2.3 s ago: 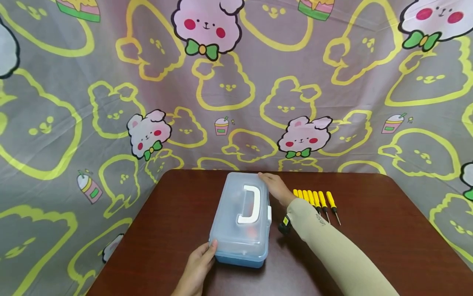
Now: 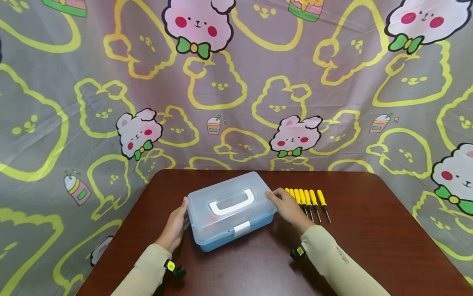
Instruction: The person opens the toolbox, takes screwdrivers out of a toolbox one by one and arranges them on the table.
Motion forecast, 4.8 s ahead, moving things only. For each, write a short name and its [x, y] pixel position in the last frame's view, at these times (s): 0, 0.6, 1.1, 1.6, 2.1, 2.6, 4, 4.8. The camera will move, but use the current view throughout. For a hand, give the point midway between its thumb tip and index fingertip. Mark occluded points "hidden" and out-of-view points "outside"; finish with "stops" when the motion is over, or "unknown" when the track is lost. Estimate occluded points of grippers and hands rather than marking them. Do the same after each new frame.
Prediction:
blue toolbox with clear lid: [231, 209] [234, 208] [235, 207] [235, 205] [235, 205] [236, 203] [237, 194] [239, 188]
left hand: [190, 200] [194, 194] [198, 190] [199, 186] [196, 198] [200, 195] [203, 184] [205, 177]
right hand: [268, 196] [270, 199] [272, 202] [273, 202] [272, 189] [272, 190] [272, 182] [271, 176]

